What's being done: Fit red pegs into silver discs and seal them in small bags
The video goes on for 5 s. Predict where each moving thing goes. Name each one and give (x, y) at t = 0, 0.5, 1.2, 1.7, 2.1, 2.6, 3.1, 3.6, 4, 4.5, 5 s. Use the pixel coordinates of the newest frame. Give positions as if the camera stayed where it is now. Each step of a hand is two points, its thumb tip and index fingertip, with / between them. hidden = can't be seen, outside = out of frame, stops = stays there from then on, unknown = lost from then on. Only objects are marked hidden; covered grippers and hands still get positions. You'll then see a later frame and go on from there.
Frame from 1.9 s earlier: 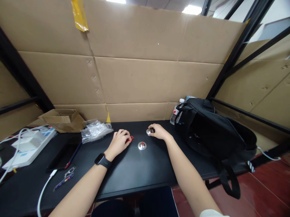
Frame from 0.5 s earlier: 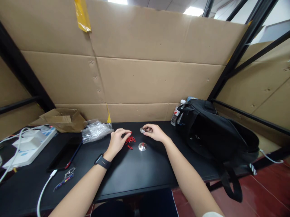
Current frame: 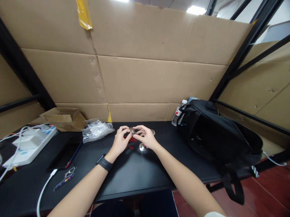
silver disc: (132, 131) (132, 132) (134, 134) (133, 135) (135, 138) (137, 143) (133, 133) (134, 133) (135, 133) (144, 126) (149, 123)
silver disc with red peg: (143, 147) (143, 147) (143, 147) (143, 147) (143, 147) (143, 147) (143, 127) (136, 133) (136, 133) (145, 126) (150, 123)
red peg: hidden hidden hidden hidden hidden hidden (132, 133) (135, 131) (138, 129) (141, 126) (146, 123)
left hand: (132, 133)/(132, 133) (132, 133)/(132, 134) (132, 134)/(132, 134) (131, 133)/(133, 130) (136, 139)/(137, 136) (137, 143)/(137, 142) (131, 134)/(131, 134) (132, 134)/(133, 134) (132, 133)/(131, 132) (105, 131)/(105, 131) (103, 126)/(103, 128)
right hand: (134, 136)/(135, 129) (134, 139)/(135, 130) (135, 135)/(135, 136) (136, 137)/(136, 138) (137, 135)/(138, 137) (144, 148)/(143, 146) (145, 127)/(145, 127) (136, 133)/(137, 133) (137, 132)/(134, 129) (143, 130)/(144, 122) (149, 127)/(149, 119)

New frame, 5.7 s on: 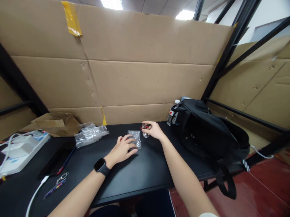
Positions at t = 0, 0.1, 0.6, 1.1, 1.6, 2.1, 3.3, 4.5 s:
silver disc: (144, 127) (144, 128) (145, 137) (145, 139) (142, 140) hidden (136, 136) (124, 126)
silver disc with red peg: (145, 127) (145, 128) (146, 137) (146, 139) (142, 140) hidden (137, 136) (124, 126)
small clear bag: (135, 139) (135, 138) (136, 136) (137, 136) (135, 136) (136, 139) (136, 136) (124, 126)
left hand: (137, 150)/(138, 149) (136, 149)/(139, 147) (135, 150)/(140, 147) (135, 151)/(141, 147) (135, 152)/(141, 148) (134, 152)/(141, 149) (129, 136)/(131, 134) (121, 123)/(122, 125)
right hand: (143, 131)/(142, 123) (144, 134)/(142, 126) (145, 145)/(142, 141) (144, 147)/(146, 143) (142, 147)/(140, 142) (139, 139)/(138, 134) (142, 135)/(140, 132) (136, 140)/(135, 134)

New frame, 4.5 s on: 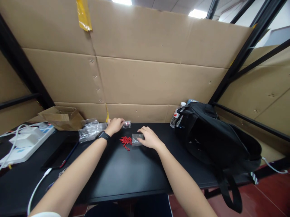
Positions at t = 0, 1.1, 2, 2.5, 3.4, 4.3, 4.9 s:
silver disc: (126, 125) (116, 125) stops
silver disc with red peg: (127, 125) (116, 125) stops
small clear bag: (126, 125) (115, 125) stops
small clear bag: (137, 140) (116, 137) (105, 139) stops
silver disc: hidden hidden (149, 135) (148, 134) (140, 132) (131, 134) (134, 136)
red peg: hidden hidden hidden (137, 141) (131, 137) hidden hidden
left hand: (124, 122)/(125, 124) (111, 139)/(111, 142) (132, 147)/(132, 149) (136, 143)/(135, 144) (131, 136)/(132, 137) (129, 134)/(130, 135) (134, 139)/(135, 134)
right hand: (138, 140)/(137, 134) (141, 141)/(139, 132) (149, 138)/(147, 134) (149, 138)/(147, 134) (141, 136)/(139, 131) (131, 138)/(133, 136) (136, 137)/(136, 138)

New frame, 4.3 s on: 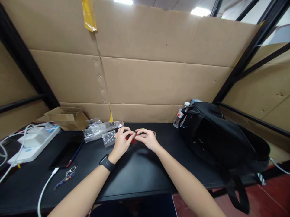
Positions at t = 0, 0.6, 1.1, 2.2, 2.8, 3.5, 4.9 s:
silver disc: (136, 134) (138, 136) (143, 139) stops
silver disc: hidden hidden hidden (145, 129) (139, 128) (137, 130) (136, 133)
left hand: (133, 134)/(134, 135) (138, 138)/(139, 134) (132, 142)/(136, 140) (136, 137)/(134, 134) (134, 135)/(133, 132) stops
right hand: (136, 138)/(137, 136) (140, 137)/(140, 138) (144, 135)/(144, 136) (146, 134)/(146, 129) (139, 134)/(141, 129) (138, 135)/(139, 130) (137, 137)/(138, 131)

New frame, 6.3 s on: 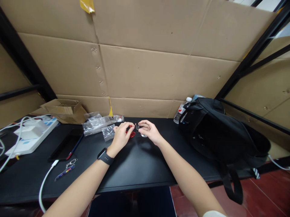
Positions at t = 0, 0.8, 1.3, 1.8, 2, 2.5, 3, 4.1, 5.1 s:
small clear bag: (108, 133) (108, 133) (108, 133) (108, 133) (108, 133) (108, 133) (108, 133) (108, 133) (115, 132)
silver disc: (144, 135) hidden hidden hidden hidden (144, 134) (142, 130) (139, 130) (147, 122)
silver disc: (137, 127) (136, 128) (136, 129) (137, 129) (136, 130) (136, 136) (138, 131) (138, 130) (144, 122)
red peg: (132, 127) (134, 128) (134, 128) hidden hidden hidden (135, 130) hidden (141, 121)
left hand: (133, 127)/(134, 128) (134, 128)/(135, 128) (135, 128)/(135, 129) (134, 127)/(135, 127) (138, 131)/(138, 128) (139, 136)/(140, 136) (135, 131)/(136, 132) (134, 130)/(135, 130) (111, 134)/(111, 135)
right hand: (139, 131)/(140, 124) (138, 133)/(139, 126) (137, 133)/(138, 127) (138, 130)/(138, 132) (139, 132)/(139, 133) (146, 132)/(143, 127) (144, 129)/(144, 130) (140, 130)/(138, 126) (145, 125)/(145, 118)

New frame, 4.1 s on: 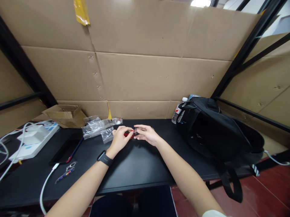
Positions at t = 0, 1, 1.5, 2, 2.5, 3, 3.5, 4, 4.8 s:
small clear bag: (107, 135) (113, 134) (142, 134) (141, 133) (139, 132) (139, 133) (139, 134) (142, 135) (143, 136)
silver disc: (136, 131) (143, 123) (151, 124) (150, 137) (146, 138) (143, 138) (141, 131) (141, 132) (143, 137)
silver disc: (135, 131) (141, 123) (151, 124) (150, 137) (145, 138) (142, 138) (140, 131) (140, 132) (143, 137)
left hand: (132, 132)/(133, 132) (109, 137)/(109, 138) (142, 142)/(143, 142) (141, 149)/(146, 144) (140, 150)/(146, 145) (140, 149)/(146, 145) (139, 148)/(145, 145) (138, 141)/(140, 141) (138, 135)/(139, 132)
right hand: (137, 131)/(135, 127) (142, 127)/(141, 119) (151, 129)/(151, 124) (151, 144)/(150, 140) (147, 143)/(147, 139) (145, 140)/(144, 137) (143, 133)/(143, 130) (150, 141)/(144, 134) (151, 139)/(146, 130)

